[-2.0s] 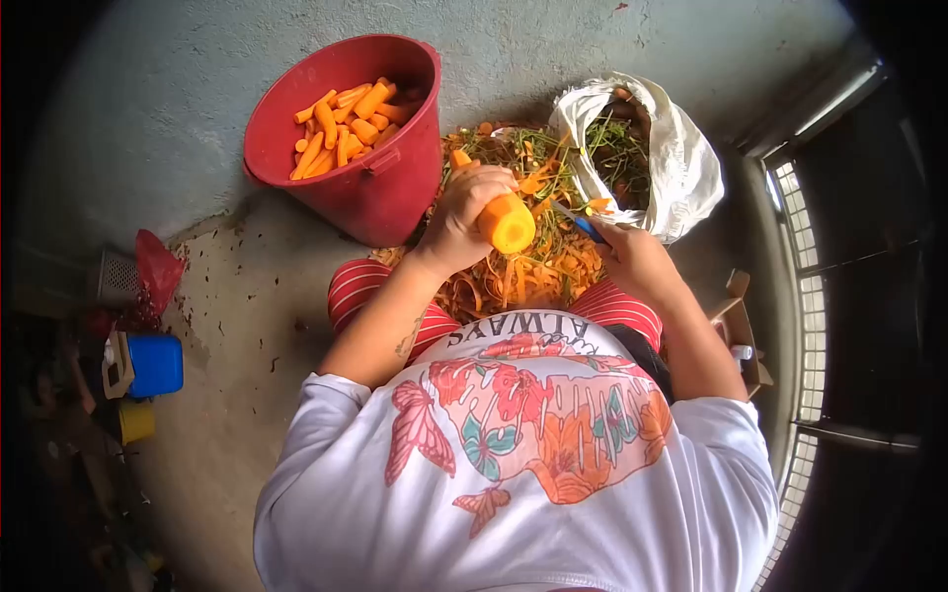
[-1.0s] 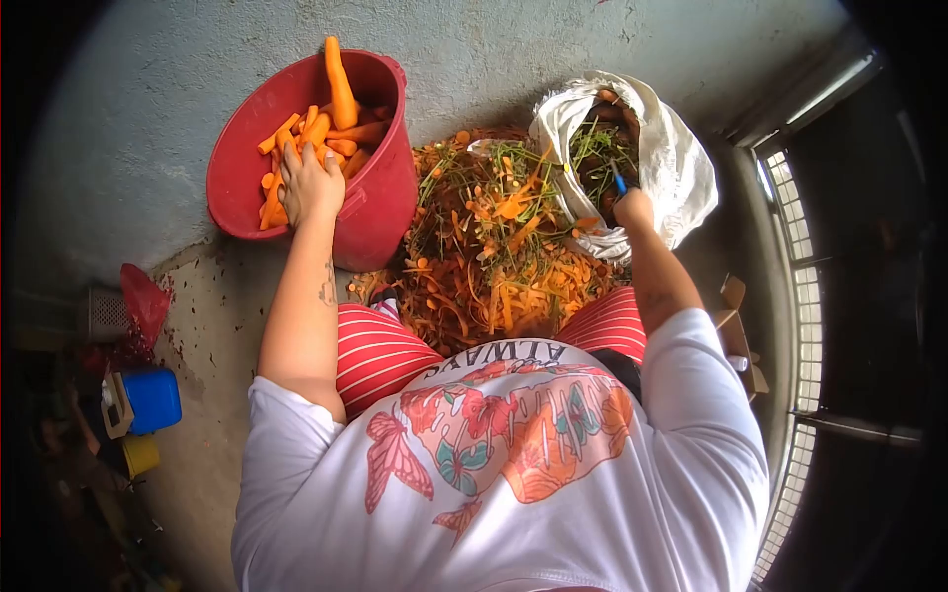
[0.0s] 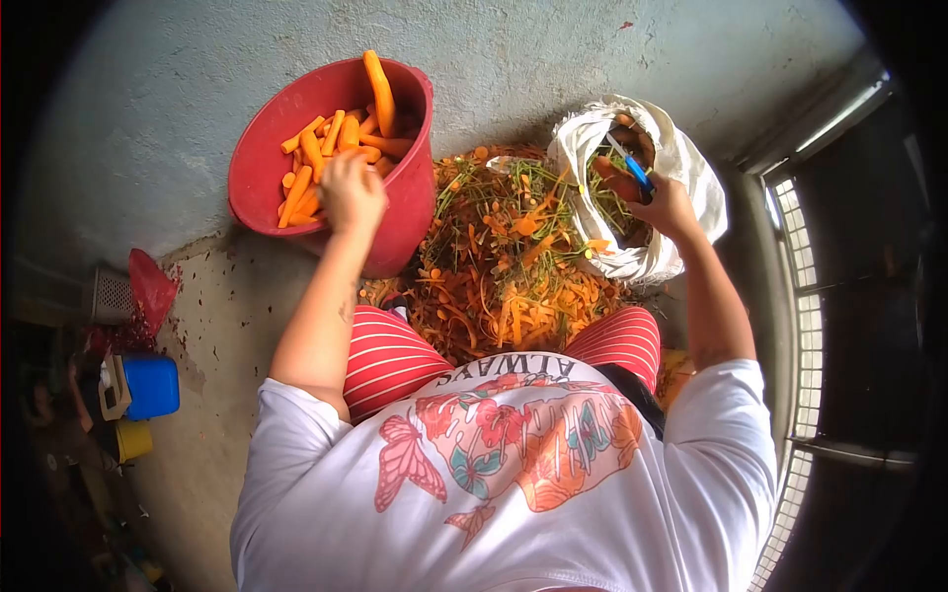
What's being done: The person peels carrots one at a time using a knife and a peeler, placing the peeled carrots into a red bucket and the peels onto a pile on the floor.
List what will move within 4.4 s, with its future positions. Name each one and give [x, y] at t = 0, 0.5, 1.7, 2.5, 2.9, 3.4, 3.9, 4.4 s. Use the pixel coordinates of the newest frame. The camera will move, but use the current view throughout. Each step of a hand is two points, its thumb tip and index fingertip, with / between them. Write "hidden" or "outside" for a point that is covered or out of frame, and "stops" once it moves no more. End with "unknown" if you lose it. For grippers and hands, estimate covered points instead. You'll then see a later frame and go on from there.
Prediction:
blue-handled knife: [634, 167] [549, 245] [521, 274] [512, 255] [516, 271] [628, 209] [634, 220] [634, 220]
short thick carrot: [618, 181] [532, 268] [492, 274] [468, 247] [461, 238] [480, 260] [510, 311] [525, 349]
green peeler: hidden hidden hidden hidden hidden hidden [543, 301] [555, 325]
left hand: [378, 168]/[371, 157] [517, 285]/[515, 244] [506, 288]/[493, 269] [459, 242]/[451, 241] [436, 234]/[453, 238] [469, 255]/[486, 261] [496, 289]/[516, 293] [516, 322]/[541, 339]
right hand: [632, 207]/[646, 193] [551, 295]/[544, 262] [536, 288]/[538, 279] [518, 268]/[518, 267] [520, 280]/[529, 281] [641, 178]/[653, 165] [556, 274]/[550, 261] [567, 292]/[562, 283]

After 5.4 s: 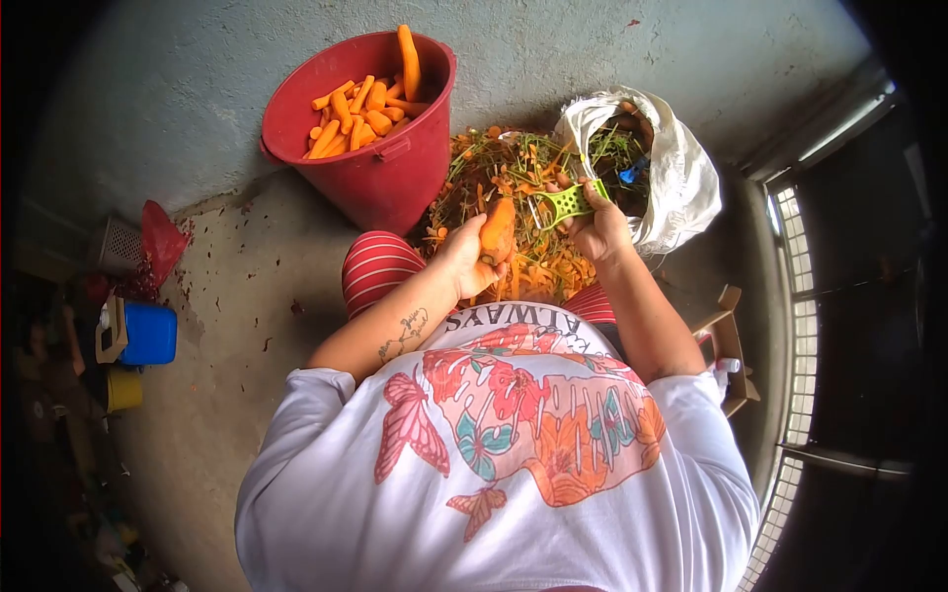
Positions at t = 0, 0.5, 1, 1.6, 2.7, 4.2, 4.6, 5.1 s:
short thick carrot: [498, 232] [513, 245] [502, 225] [509, 248] [510, 236] [502, 218] [506, 221] [504, 235]
green peeler: [570, 203] [570, 207] [545, 225] [556, 206] [569, 189] [605, 166] [540, 220] [578, 176]
left hand: [483, 218]/[507, 228] [498, 223]/[520, 236] [487, 212]/[510, 218] [497, 219]/[518, 233] [493, 214]/[513, 229] [483, 196]/[511, 208] [489, 203]/[515, 204] [487, 213]/[513, 225]
right hand: [589, 183]/[576, 180] [583, 183]/[579, 179] [560, 196]/[554, 194] [565, 178]/[563, 174] [579, 164]/[576, 161] [625, 147]/[619, 146] [559, 185]/[550, 186] [592, 154]/[588, 154]

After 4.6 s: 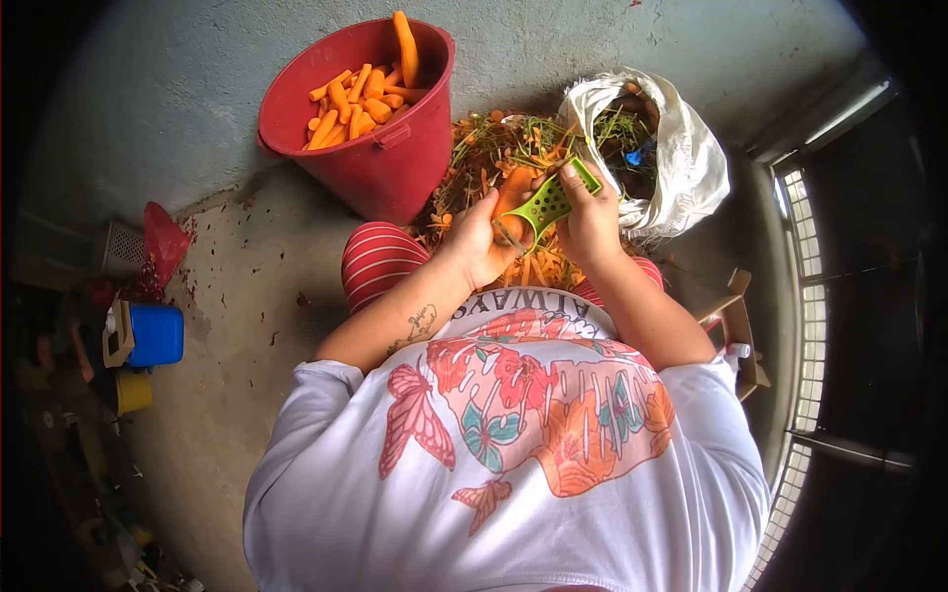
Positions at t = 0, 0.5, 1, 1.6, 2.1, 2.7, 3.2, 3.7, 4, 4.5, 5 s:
short thick carrot: [511, 206] [510, 221] [504, 206] [510, 229] [497, 204] [515, 231] [503, 200] [509, 209] [513, 225] [506, 205] [510, 218]
green peeler: [547, 204] [584, 158] [559, 192] [557, 185] [607, 149] [563, 183] [553, 220] [541, 204] [573, 172] [548, 201] [602, 147]
left hand: [493, 188]/[520, 188] [492, 198]/[518, 210] [487, 188]/[509, 194] [493, 196]/[518, 207] [479, 180]/[507, 189] [501, 203]/[520, 212] [486, 186]/[509, 194] [491, 192]/[518, 193] [496, 200]/[522, 214] [491, 186]/[516, 192] [493, 197]/[526, 210]
right hand: [566, 167]/[556, 168] [599, 135]/[594, 136] [575, 151]/[551, 160] [576, 145]/[568, 148] [626, 129]/[617, 127] [578, 144]/[570, 145] [556, 158]/[534, 173] [564, 159]/[553, 163] [594, 132]/[582, 138] [570, 158]/[556, 166] [610, 125]/[600, 129]

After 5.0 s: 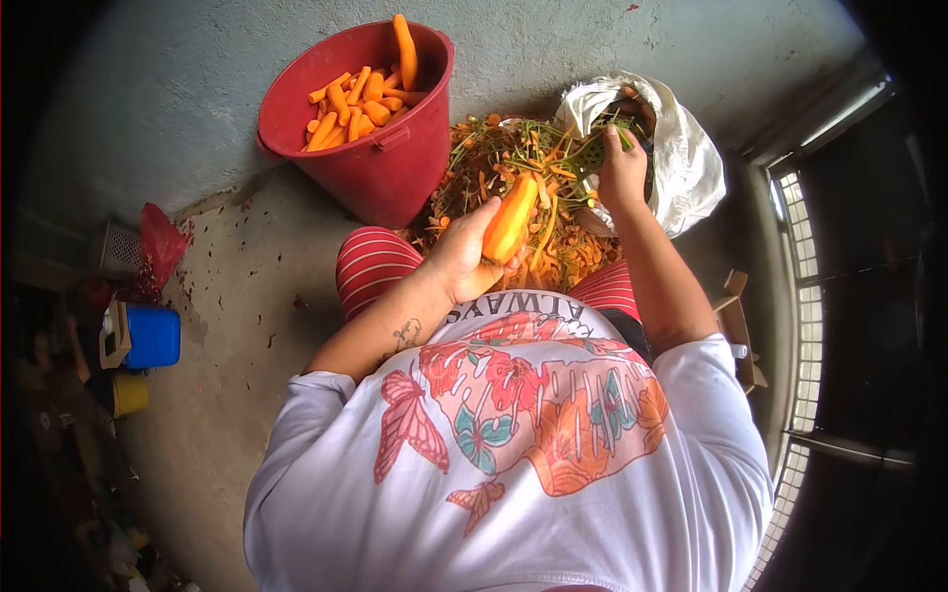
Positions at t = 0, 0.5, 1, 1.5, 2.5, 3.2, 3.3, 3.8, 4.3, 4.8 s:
short thick carrot: [510, 219] [502, 215] [516, 221] [515, 215] [523, 239] [516, 227] [520, 222] [509, 207] [472, 174] [484, 161]
green peeler: [600, 149] [613, 270] [610, 275] [614, 268] [563, 211] [588, 172] [568, 178] [573, 162] [548, 159] hidden
left hand: [492, 198]/[525, 211] [483, 194]/[514, 204] [502, 205]/[515, 205] [513, 215]/[529, 201] [506, 217]/[533, 223] [518, 222]/[516, 208] [526, 232]/[520, 205] [515, 233]/[507, 194] [455, 151]/[478, 159] [501, 172]/[483, 146]
right hand: [608, 128]/[598, 132] [633, 247]/[618, 246] [630, 250]/[617, 250] [629, 246]/[616, 246] [572, 177]/[567, 168] [569, 170]/[566, 159] [551, 181]/[545, 171] [556, 161]/[552, 150] [528, 153]/[532, 151] [628, 149]/[638, 155]

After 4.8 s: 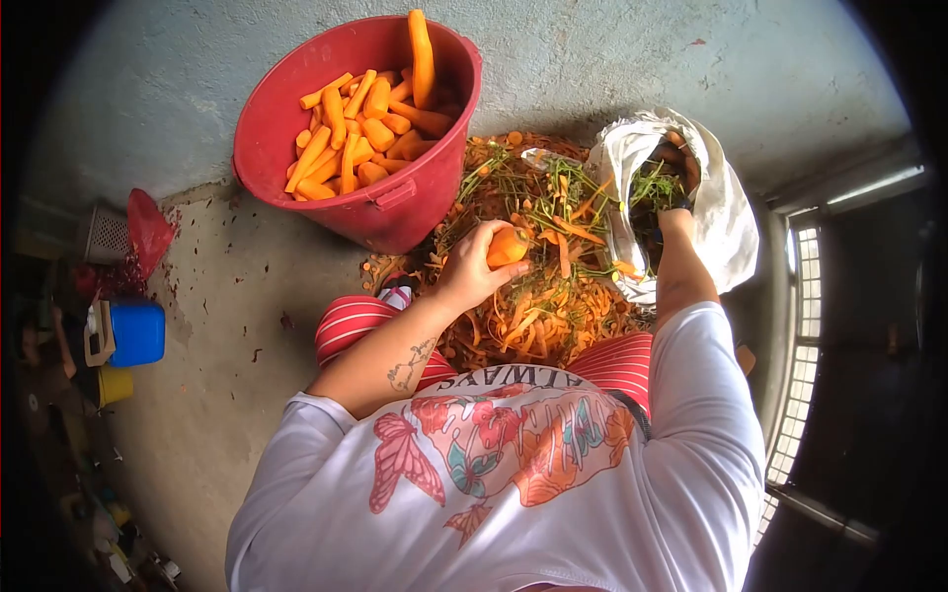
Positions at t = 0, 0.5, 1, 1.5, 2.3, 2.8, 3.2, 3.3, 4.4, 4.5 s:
blue-handled knife: [669, 222] [668, 205] [585, 265] [538, 290] [544, 295] [579, 275] [532, 300] [573, 275] [725, 191] [702, 181]
left hand: [526, 264]/[508, 226] [533, 261]/[514, 223] [537, 269]/[516, 237] [523, 278]/[504, 250] [516, 279]/[503, 254] [517, 272]/[494, 248] [509, 271]/[501, 255] [513, 270]/[495, 253] [420, 145]/[405, 141] [421, 145]/[406, 142]
right hand: [665, 212]/[674, 218] [660, 230]/[663, 228] [574, 286]/[577, 285] [551, 312]/[549, 278] [557, 321]/[558, 296] [584, 301]/[590, 270] [561, 328]/[560, 291] [580, 307]/[592, 275] [719, 201]/[719, 200] [702, 195]/[701, 195]

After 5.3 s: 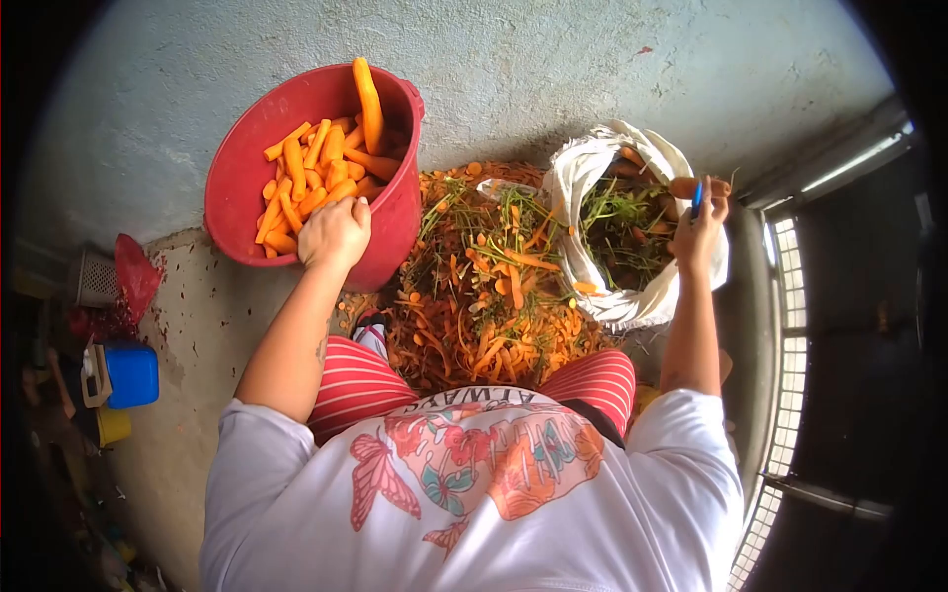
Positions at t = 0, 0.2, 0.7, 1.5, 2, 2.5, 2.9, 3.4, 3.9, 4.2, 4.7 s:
blue-handled knife: [696, 200] [686, 248] [529, 386] [552, 330] [530, 331] [519, 328] [616, 269] hidden hidden hidden hidden
green peeler: hidden hidden hidden hidden hidden hidden hidden [571, 324] [546, 409] [528, 424] [533, 403]
brownish unpeeled carrot: [696, 188] [687, 215] [462, 344] [446, 337] [466, 312] [450, 309] [454, 299] [491, 353] [487, 375] [503, 395] [497, 420]
left hand: [361, 201]/[351, 209] [428, 238]/[425, 229] [475, 315]/[475, 306] [458, 333]/[433, 301] [449, 314]/[432, 304] [418, 316]/[415, 304] [432, 300]/[451, 300] [486, 340]/[495, 349] [478, 357]/[499, 358] [488, 377]/[515, 386] [492, 385]/[515, 406]
right hand: [690, 211]/[705, 178] [683, 245]/[705, 210] [528, 410]/[529, 372] [555, 351]/[552, 342] [531, 355]/[524, 345] [525, 347]/[520, 334] [607, 277]/[606, 289] [598, 292]/[586, 293] [556, 395]/[555, 359] [548, 400]/[543, 384] [546, 376]/[543, 362]

